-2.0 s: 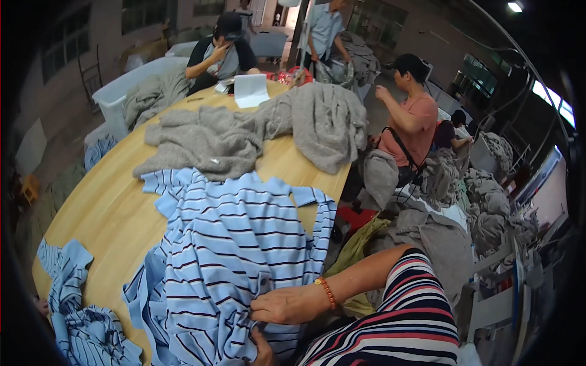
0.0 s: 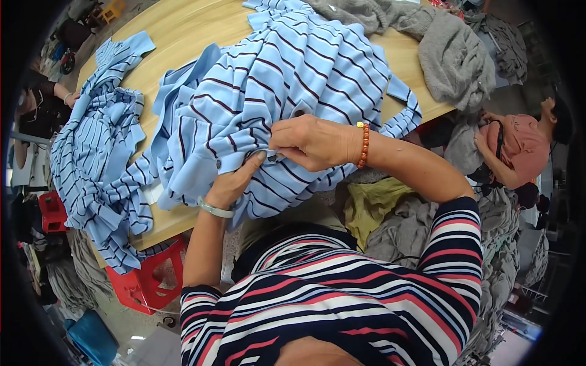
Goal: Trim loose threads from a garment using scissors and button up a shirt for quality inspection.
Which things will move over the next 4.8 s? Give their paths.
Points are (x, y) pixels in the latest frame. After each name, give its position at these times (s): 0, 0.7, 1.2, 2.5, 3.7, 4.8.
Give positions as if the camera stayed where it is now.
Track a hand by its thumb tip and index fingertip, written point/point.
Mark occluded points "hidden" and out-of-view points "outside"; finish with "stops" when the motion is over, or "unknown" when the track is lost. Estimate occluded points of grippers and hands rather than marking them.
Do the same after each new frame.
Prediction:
light blue striped polo shirt: (298, 96) (279, 107) (276, 113) (290, 93) (296, 94) (296, 101)
left hand: (262, 155)/(261, 144) (257, 206)/(255, 192) (273, 206)/(274, 197) (263, 188)/(265, 184) (254, 184)/(252, 192) (252, 218)/(245, 218)
right hand: (283, 151)/(279, 149) (281, 167)/(280, 153) (284, 199)/(276, 192) (282, 199)/(277, 195) (280, 184)/(270, 179) (260, 225)/(254, 220)

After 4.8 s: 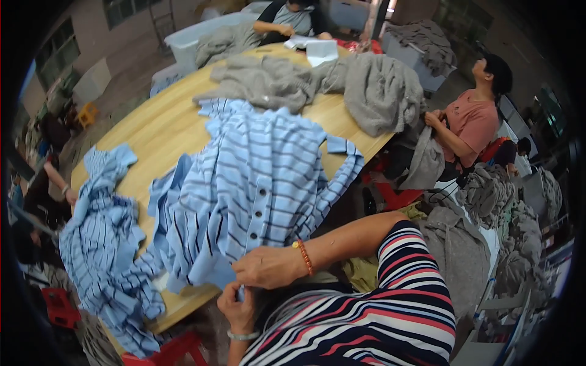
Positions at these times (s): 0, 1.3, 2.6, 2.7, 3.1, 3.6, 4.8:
light blue striped polo shirt: (256, 183) (253, 181) (229, 210) (227, 211) (241, 194) (210, 217) (263, 178)
left hand: (249, 284)/(243, 286) (255, 281)/(250, 281) (253, 282)/(266, 266) (245, 273)/(259, 256) (251, 277)/(241, 267) (254, 272)/(245, 262) (238, 281)/(229, 271)
right hand: (255, 285)/(249, 282) (257, 279)/(253, 276) (272, 276)/(265, 273) (275, 277)/(268, 274) (269, 279)/(262, 275) (268, 274)/(250, 264) (253, 270)/(247, 266)

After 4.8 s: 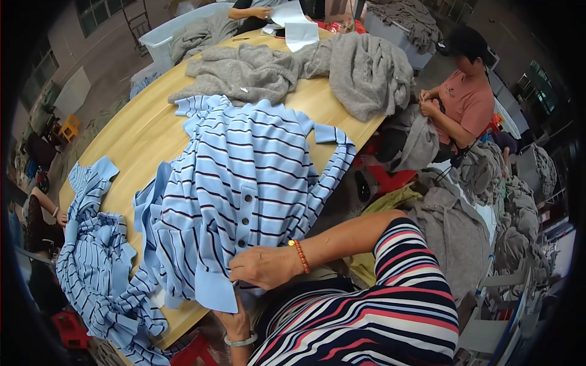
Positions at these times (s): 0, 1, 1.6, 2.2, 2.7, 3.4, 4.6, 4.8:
light blue striped polo shirt: (243, 188) (223, 218) (197, 251) (106, 280) (71, 264) (88, 274) stops
light blue striped polo shirt: hidden hidden hidden (181, 264) (181, 264) (137, 240) (148, 176) (161, 204)
left hand: (235, 294)/(224, 284) (241, 297)/(235, 285) (209, 311)/(196, 285) (104, 310)/(59, 281) (77, 271)/(52, 263) (205, 295)/(189, 278) (108, 256)/(93, 246) (207, 280)/(179, 257)
right hand: (247, 284)/(241, 280) (251, 281)/(240, 282) (255, 239)/(219, 223) unknown

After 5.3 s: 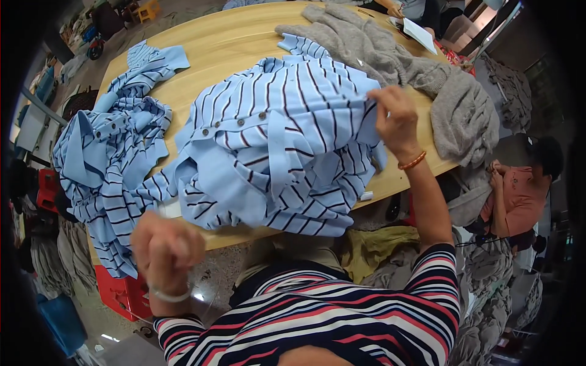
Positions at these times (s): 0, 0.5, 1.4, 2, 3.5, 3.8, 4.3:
light blue striped polo shirt: (279, 128) (314, 140) (386, 147) (409, 142) (436, 144) (427, 145) (407, 137)
left hand: (166, 230)/(185, 239) (278, 210)/(274, 192) (291, 221)/(286, 192) (291, 197)/(297, 190) (293, 187)/(295, 175) (292, 183)/(293, 173) (296, 200)/(288, 191)
right hand: (380, 102)/(372, 96) (409, 95)/(399, 86) (320, 183)/(313, 175) (317, 190)/(318, 185) (320, 206)/(317, 189) (315, 198)/(316, 189) (311, 195)/(314, 187)

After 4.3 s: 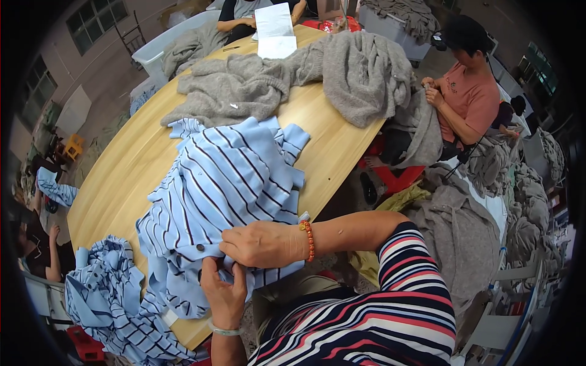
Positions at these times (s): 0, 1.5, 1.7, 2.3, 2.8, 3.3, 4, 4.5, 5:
light blue striped polo shirt: (220, 197) (206, 216) (205, 214) (206, 217) (207, 217) (212, 208) (220, 201) (220, 196) (212, 211)
left hand: (236, 264)/(225, 261) (251, 266)/(241, 262) (249, 267)/(243, 259) (250, 268)/(243, 260) (260, 271)/(250, 258) (237, 258)/(238, 252) (225, 259)/(228, 255) (229, 263)/(227, 265) (231, 256)/(232, 266)
right hand: (240, 256)/(238, 248) (255, 257)/(246, 259) (257, 258)/(247, 255) (257, 259)/(249, 259) (265, 258)/(250, 259) (257, 266)/(254, 260) (244, 262)/(239, 254) (242, 259)/(242, 253) (254, 251)/(246, 249)

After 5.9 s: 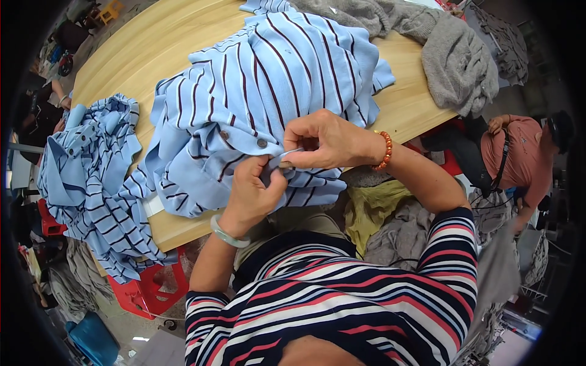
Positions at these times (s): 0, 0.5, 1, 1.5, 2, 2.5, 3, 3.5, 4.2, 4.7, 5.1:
light blue striped polo shirt: (267, 101) (258, 103) (255, 104) (282, 95) (266, 100) (271, 100) (270, 90) (246, 97) (250, 99) (248, 109) (246, 108)
left hand: (277, 167)/(280, 162) (244, 195)/(260, 184) (271, 193)/(271, 183) (263, 191)/(266, 181) (254, 156)/(263, 151) (266, 183)/(267, 178) (271, 173)/(273, 174) (281, 172)/(276, 171) (269, 164)/(267, 172) (256, 199)/(257, 192) (265, 205)/(263, 195)
right hand: (292, 163)/(296, 155) (286, 165)/(280, 157) (287, 195)/(279, 190) (288, 195)/(287, 184) (303, 201)/(301, 192) (294, 201)/(296, 191) (300, 184)/(289, 165) (303, 167)/(286, 155) (295, 159)/(284, 155) (285, 165)/(283, 157) (280, 200)/(273, 196)

